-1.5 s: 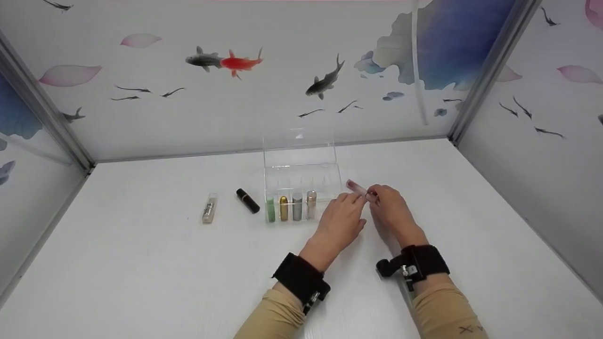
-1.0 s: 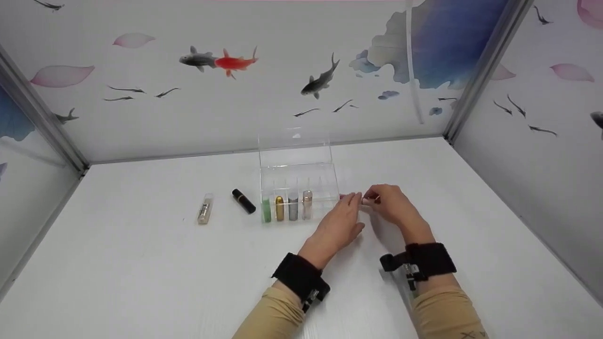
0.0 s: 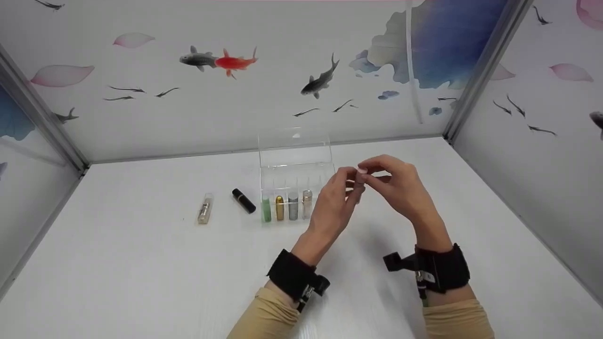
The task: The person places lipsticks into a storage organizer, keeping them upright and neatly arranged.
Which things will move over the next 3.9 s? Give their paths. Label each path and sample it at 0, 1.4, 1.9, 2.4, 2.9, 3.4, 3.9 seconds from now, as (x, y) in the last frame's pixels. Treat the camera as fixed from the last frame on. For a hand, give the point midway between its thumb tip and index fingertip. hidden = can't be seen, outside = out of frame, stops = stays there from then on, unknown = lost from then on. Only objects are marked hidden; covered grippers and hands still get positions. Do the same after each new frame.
dusty pink lipstick tube: (358, 182) (328, 183) (323, 190) (320, 197) (319, 202) stops
left hand: (366, 180) (335, 177) (329, 182) (327, 187) (324, 189) stops
right hand: (364, 174) (334, 174) (328, 181) (327, 185) (325, 188) stops

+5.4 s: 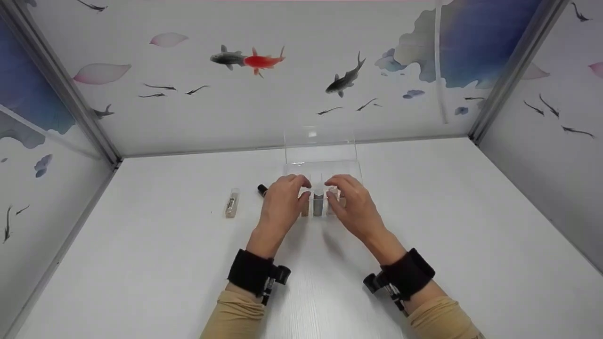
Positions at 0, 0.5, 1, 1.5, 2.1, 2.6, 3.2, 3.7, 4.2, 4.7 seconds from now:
clear patterned lipstick: (232, 202) (232, 202) (232, 202) (232, 199) (249, 203) (265, 190) (303, 179) (330, 177) (343, 172) (357, 173)
left hand: (313, 191) (267, 186) (239, 204) (235, 205) (253, 209) (273, 198) (308, 183) (334, 178) (346, 172) (358, 171)
right hand: (331, 190) (300, 200) (270, 210) (263, 211) (263, 200) (274, 183) (308, 174) (333, 177) (347, 170) (359, 170)

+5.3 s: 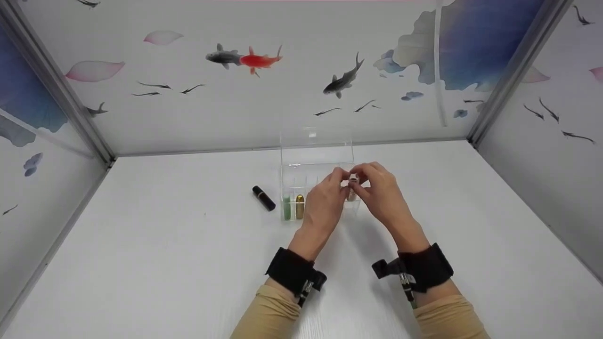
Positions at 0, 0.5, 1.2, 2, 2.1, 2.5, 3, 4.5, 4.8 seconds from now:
clear patterned lipstick: (352, 188) (352, 196) (349, 205) stops
left hand: (352, 183) (350, 188) (350, 195) (350, 196) (350, 193) (338, 186) (301, 180) (256, 195) (258, 196)
right hand: (355, 180) (356, 187) (353, 195) (353, 195) (353, 194) (350, 189) (329, 192) (269, 205) (270, 208)

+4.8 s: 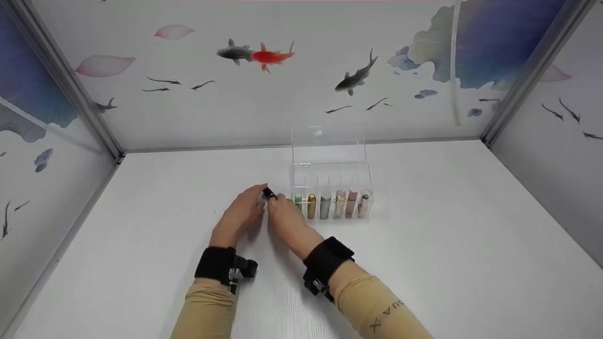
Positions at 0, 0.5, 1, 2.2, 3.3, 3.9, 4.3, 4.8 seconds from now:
black lipstick: (270, 195) (262, 197) (273, 190) (308, 179) (305, 190) stops
left hand: (269, 195) (269, 195) (277, 176) (315, 173) (310, 180) (308, 184) stops
right hand: (280, 207) (273, 208) (279, 195) (310, 175) (309, 180) (307, 182) stops

